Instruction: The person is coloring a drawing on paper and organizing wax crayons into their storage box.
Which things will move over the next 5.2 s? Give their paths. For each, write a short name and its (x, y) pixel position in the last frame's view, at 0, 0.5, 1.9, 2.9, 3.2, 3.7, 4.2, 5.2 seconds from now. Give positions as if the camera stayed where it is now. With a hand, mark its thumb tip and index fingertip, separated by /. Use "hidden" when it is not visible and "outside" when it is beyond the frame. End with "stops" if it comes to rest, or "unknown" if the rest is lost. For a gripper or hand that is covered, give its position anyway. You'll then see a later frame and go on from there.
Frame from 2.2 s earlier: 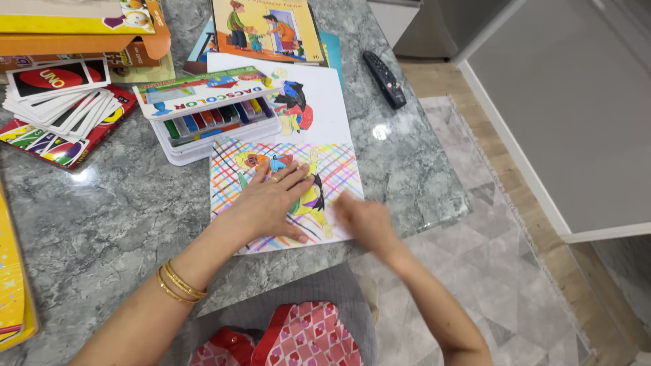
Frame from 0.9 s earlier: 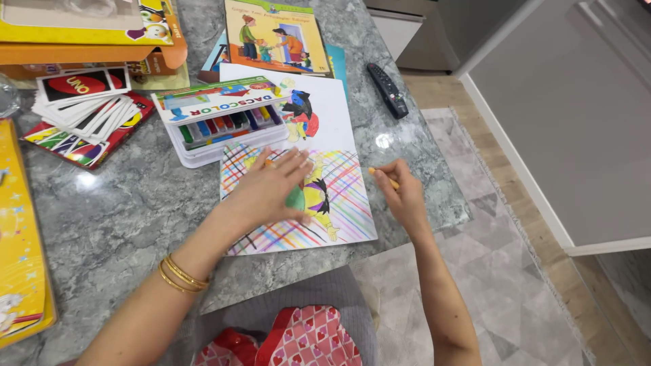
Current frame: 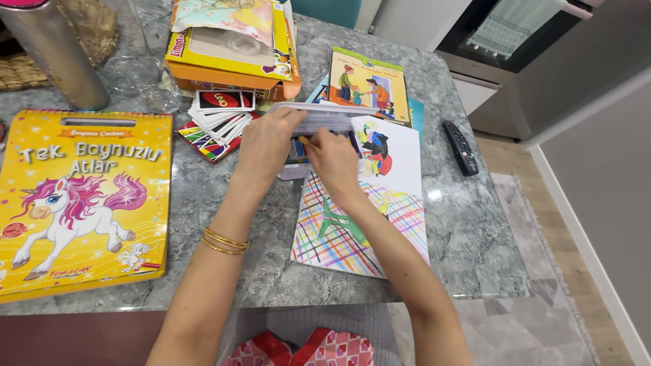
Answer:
orange-yellow crayon: (304, 141) (293, 154) stops
black crayon: hidden hidden (345, 267) (350, 270) (359, 266) (379, 256) (373, 260) (358, 265)
left hand: (287, 127)/(301, 112) (289, 130)/(300, 114) (334, 262)/(367, 227) (330, 260)/(367, 226) stops
right hand: (306, 145)/(317, 144) (329, 138)/(328, 132) (347, 268)/(351, 262) (351, 271)/(356, 265) (360, 268)/(365, 263) (381, 257)/(386, 254) (375, 260)/(379, 256) (359, 266)/(362, 261)

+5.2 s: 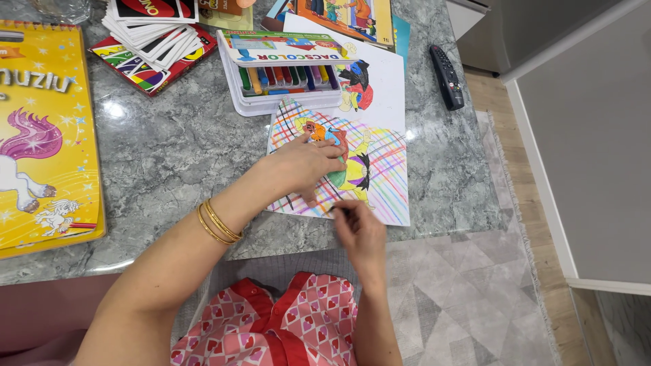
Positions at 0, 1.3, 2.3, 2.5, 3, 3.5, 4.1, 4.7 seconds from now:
black crayon: (335, 209) (370, 195) (389, 183) (404, 176) (403, 175) (415, 175) (383, 150) (296, 64)
left hand: (303, 205)/(343, 168) (349, 221)/(369, 179) (349, 221)/(369, 176) (349, 220)/(369, 176) (348, 220)/(370, 176) (349, 219)/(369, 175) (283, 77)/(287, 77) (244, 57)/(261, 38)
right hand: (336, 210)/(340, 206) (374, 195)/(376, 191) (389, 183)/(391, 179) (405, 175)/(408, 172) (403, 176)/(406, 172) (419, 175)/(420, 172) (396, 152)/(392, 146) (296, 64)/(297, 52)

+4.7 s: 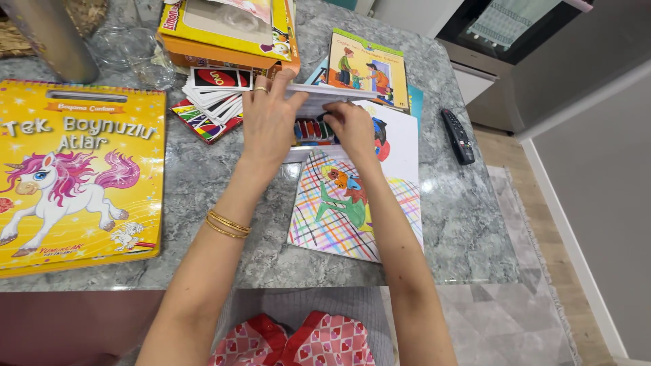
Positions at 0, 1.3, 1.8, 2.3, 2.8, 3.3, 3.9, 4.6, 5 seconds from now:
dark green crayon: hidden (337, 128) (375, 250) (373, 243) (374, 243) (366, 250) (396, 243) (387, 240) (404, 230)
left hand: (289, 111)/(303, 98) (289, 114)/(303, 104) (361, 213)/(367, 203) (356, 243)/(371, 230) stops
right hand: (327, 117)/(329, 108) (335, 137)/(341, 122) (378, 258)/(385, 257) (375, 250)/(383, 252) (375, 250)/(383, 252) (367, 257)/(374, 258) (398, 249)/(405, 250) (390, 247)/(398, 246) (407, 234)/(413, 236)

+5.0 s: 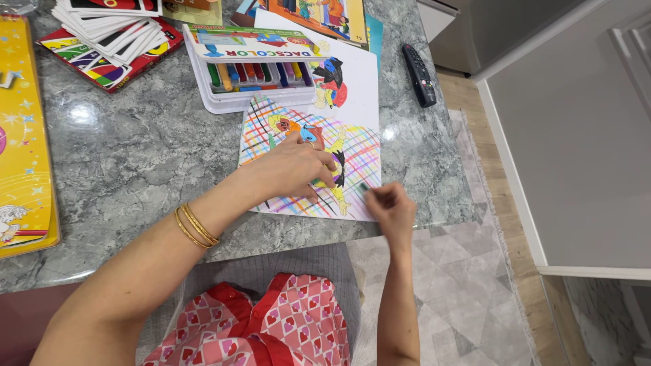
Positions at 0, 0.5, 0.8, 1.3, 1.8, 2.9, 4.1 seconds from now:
dark green crayon: (365, 188) (376, 182) (378, 182) (393, 192) (363, 197) (295, 114) hidden
left hand: (310, 208)/(328, 192) (310, 207)/(328, 193) (310, 207)/(328, 191) (308, 158)/(315, 143) (287, 116)/(283, 117) (199, 44)/(209, 23) (200, 28)/(187, 18)
right hand: (368, 192)/(374, 194) (378, 187)/(384, 187) (380, 186)/(385, 186) (398, 197)/(399, 199) (366, 203)/(371, 204) (304, 122)/(308, 111) (255, 81)/(248, 63)

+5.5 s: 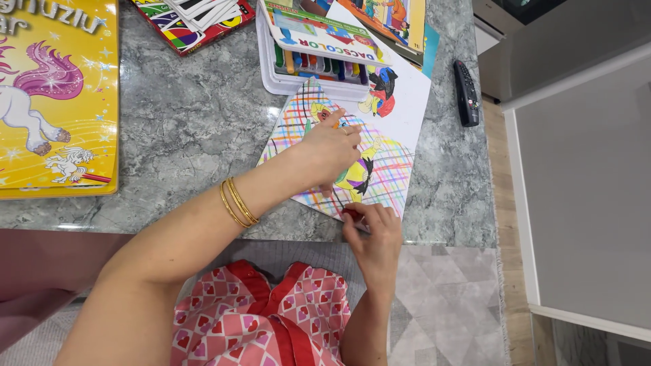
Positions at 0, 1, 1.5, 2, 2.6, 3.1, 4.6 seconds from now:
dark red crayon: (351, 213) (386, 208) (367, 209) (395, 204) (399, 204) (402, 204) (325, 55)
left hand: (321, 194)/(346, 158) (320, 195)/(349, 155) (319, 195)/(348, 156) (318, 194)/(347, 155) (318, 193)/(349, 154) (317, 193)/(349, 154) (263, 23)/outside
right hand: (344, 216)/(348, 208) (384, 210)/(389, 202) (368, 210)/(371, 204) (390, 205)/(394, 200) (394, 205)/(399, 201) (398, 204)/(404, 199) (327, 60)/(325, 46)

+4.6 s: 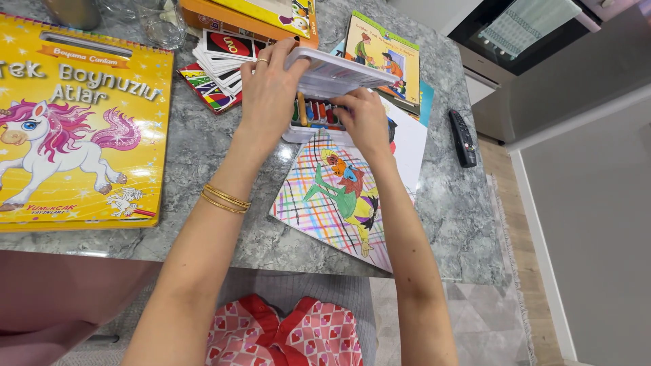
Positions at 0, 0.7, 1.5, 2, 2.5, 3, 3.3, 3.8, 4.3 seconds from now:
blue crayon: hidden hidden (361, 176) (380, 251) (363, 251) (360, 249) (358, 251) (385, 249) (389, 246)
left hand: (284, 86)/(304, 62) (289, 86)/(304, 66) (305, 99)/(308, 97) (346, 252)/(389, 220) (339, 254)/(383, 223) stops
right hand: (337, 112)/(335, 100) (314, 123)/(308, 106) (369, 178)/(370, 173) (379, 256)/(387, 250) (363, 255)/(370, 253) (363, 253)/(372, 251) (358, 257)/(366, 253) (388, 254)/(395, 252) (388, 250)/(396, 251)

